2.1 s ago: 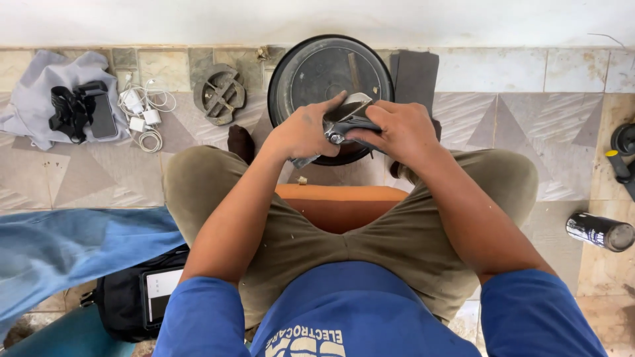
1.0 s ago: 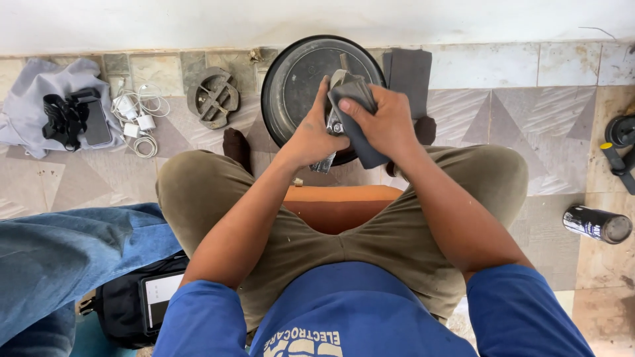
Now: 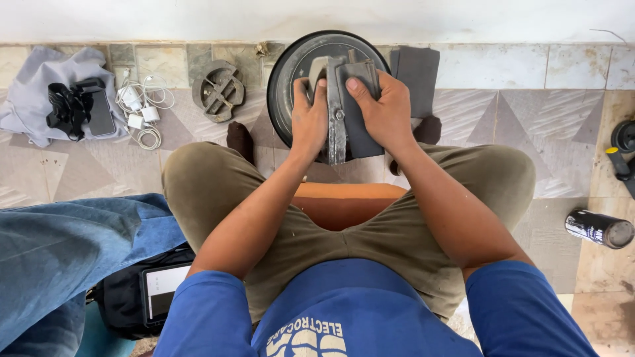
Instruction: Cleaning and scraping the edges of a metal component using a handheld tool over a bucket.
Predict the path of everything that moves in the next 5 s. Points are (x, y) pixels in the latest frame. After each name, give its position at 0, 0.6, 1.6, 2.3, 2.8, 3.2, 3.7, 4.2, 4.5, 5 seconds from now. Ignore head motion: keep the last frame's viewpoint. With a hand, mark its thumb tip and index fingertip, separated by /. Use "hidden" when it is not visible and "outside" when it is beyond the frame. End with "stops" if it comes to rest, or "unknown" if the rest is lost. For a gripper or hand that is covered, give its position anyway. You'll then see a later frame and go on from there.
half-round cast metal component: (332, 109) (335, 117) (335, 103) (335, 102) (324, 95) (324, 94) (328, 92) (333, 90) (325, 84) (333, 88)
folded dark gray sandpaper: (361, 111) (356, 136) (335, 126) (337, 123) (340, 122) (346, 121) hidden hidden hidden hidden
left hand: (321, 82)/(317, 84) (321, 86)/(323, 96) (319, 79)/(310, 88) (318, 81)/(314, 88) (302, 75)/(304, 87) (297, 74)/(298, 83) (307, 63)/(313, 81) (311, 63)/(315, 82) (300, 61)/(303, 71) (309, 61)/(312, 78)
right hand: (352, 69)/(356, 92) (357, 103)/(358, 124) (353, 119)/(333, 118) (354, 114)/(331, 114) (358, 113)/(336, 106) (368, 107)/(341, 102) (344, 113)/(341, 110) (353, 97)/(341, 105) (344, 111)/(341, 113) (347, 109)/(338, 113)

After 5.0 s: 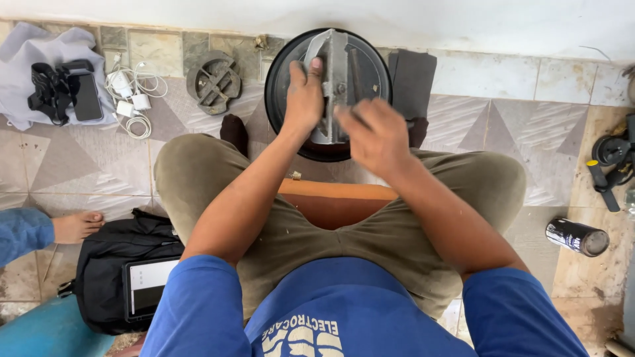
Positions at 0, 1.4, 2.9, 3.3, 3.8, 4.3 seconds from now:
half-round cast metal component: (334, 86) (297, 60) (329, 89) (340, 88) (352, 111) (335, 80)
folded dark gray sandpaper: hidden (374, 125) (376, 148) (378, 138) (375, 123) (410, 125)
left hand: (313, 58)/(313, 75) (275, 42)/(302, 62) (305, 59)/(314, 61) (319, 54)/(323, 67) (350, 76)/(347, 83) (321, 51)/(294, 45)
right hand: (350, 108)/(340, 111) (370, 97)/(377, 93) (355, 117)/(369, 116) (365, 102)/(379, 104) (372, 80)/(390, 86) (412, 81)/(418, 91)

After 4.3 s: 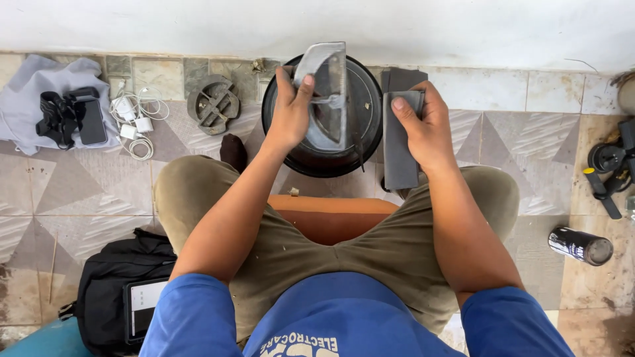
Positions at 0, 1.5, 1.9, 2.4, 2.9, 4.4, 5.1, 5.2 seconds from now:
half-round cast metal component: (326, 98) (333, 109) (331, 113) (334, 120) (341, 121) (333, 112) stops
folded dark gray sandpaper: (400, 139) (357, 136) (378, 132) (369, 131) (382, 143) (367, 153) stops
left hand: (311, 72)/(286, 67) (326, 82)/(334, 100) (314, 90)/(350, 100) (325, 94)/(347, 100) (336, 105)/(337, 112) (351, 99)/(330, 91) (347, 98)/(323, 97) (346, 101)/(322, 99)
right hand: (399, 97)/(407, 106) (351, 114)/(351, 90) (369, 120)/(372, 85) (363, 124)/(364, 93) (356, 126)/(359, 101) (366, 105)/(367, 113) (353, 107)/(358, 118) (352, 107)/(356, 117)

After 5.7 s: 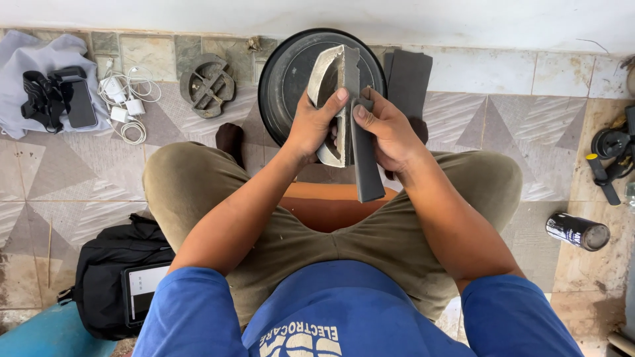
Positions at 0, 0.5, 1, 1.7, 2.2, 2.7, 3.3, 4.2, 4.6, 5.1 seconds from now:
half-round cast metal component: (339, 105) (336, 102) (332, 95) (342, 101) (343, 102) (319, 84) (305, 74) (342, 97) (328, 86) (334, 92)
folded dark gray sandpaper: (365, 151) (369, 150) (395, 125) (380, 149) (383, 147) (361, 99) (325, 90) hidden hidden hidden
flat metal hand file: (353, 122) (353, 122) (353, 122) hidden hidden hidden (357, 94) (353, 84) (367, 90) (360, 104)
left hand: (347, 87)/(335, 92) (353, 92)/(330, 81) (321, 85)/(344, 88) (343, 92)/(343, 75) (355, 96)/(340, 65) (312, 77)/(314, 63) (279, 55)/(326, 62) (335, 76)/(330, 67) (311, 56)/(314, 43) (319, 68)/(323, 57)
right hand: (349, 97)/(353, 102) (361, 89)/(360, 101) (403, 81)/(413, 80) (360, 110)/(368, 110) (365, 103)/(380, 109) (363, 64)/(368, 65) (365, 120)/(370, 95) (374, 106)/(354, 84) (389, 107)/(377, 96) (372, 118)/(355, 96)

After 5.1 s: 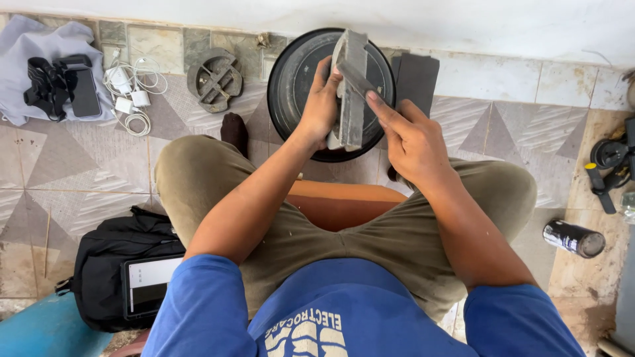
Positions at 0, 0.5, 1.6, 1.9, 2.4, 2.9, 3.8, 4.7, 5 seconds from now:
half-round cast metal component: (349, 91) (346, 85) (357, 100) (357, 96) (345, 84) (351, 87) (341, 79) (348, 86) (331, 72)
flat metal hand file: (382, 104) (376, 108) (373, 95) (372, 95) (378, 101) (381, 104) (395, 114) (377, 100) (383, 108)
left hand: (337, 66)/(339, 56) (330, 55)/(325, 46) (348, 69)/(352, 61) (348, 67)/(339, 48) (335, 54)/(337, 45) (341, 57)/(342, 44) (326, 48)/(322, 33) (330, 57)/(327, 44) (306, 46)/(297, 37)
right hand: (388, 119)/(374, 96) (384, 123)/(370, 100) (379, 113)/(368, 89) (381, 113)/(371, 90) (386, 117)/(374, 95) (399, 117)/(375, 98) (402, 124)/(389, 108) (392, 121)/(380, 99) (392, 121)/(379, 104)

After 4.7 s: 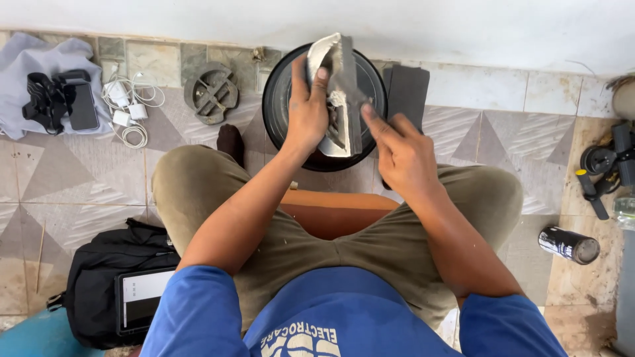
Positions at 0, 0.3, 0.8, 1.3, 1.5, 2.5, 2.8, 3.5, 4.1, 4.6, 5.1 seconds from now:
half-round cast metal component: (338, 96) (321, 83) (326, 91) (323, 87) (334, 94) (322, 86) (308, 82) (318, 86) (314, 85) (341, 109) (350, 116)
flat metal hand file: (366, 109) (372, 116) (369, 110) (373, 117) (368, 96) (363, 100) (384, 117) (374, 117) (404, 121) (384, 117) (371, 116)
left hand: (319, 68)/(317, 56) (296, 58)/(288, 51) (306, 68)/(302, 56) (299, 65)/(292, 60) (315, 71)/(310, 63) (300, 65)/(292, 58) (287, 58)/(283, 53) (293, 68)/(279, 62) (296, 66)/(298, 63) (336, 85)/(341, 81) (349, 94)/(346, 89)
right hand: (381, 129)/(369, 108) (382, 129)/(368, 113) (382, 117)/(368, 101) (381, 126)/(373, 106) (388, 121)/(372, 96) (378, 125)/(370, 105) (379, 129)/(380, 97) (372, 130)/(372, 102) (405, 128)/(398, 108) (392, 119)/(373, 107) (384, 116)/(362, 106)

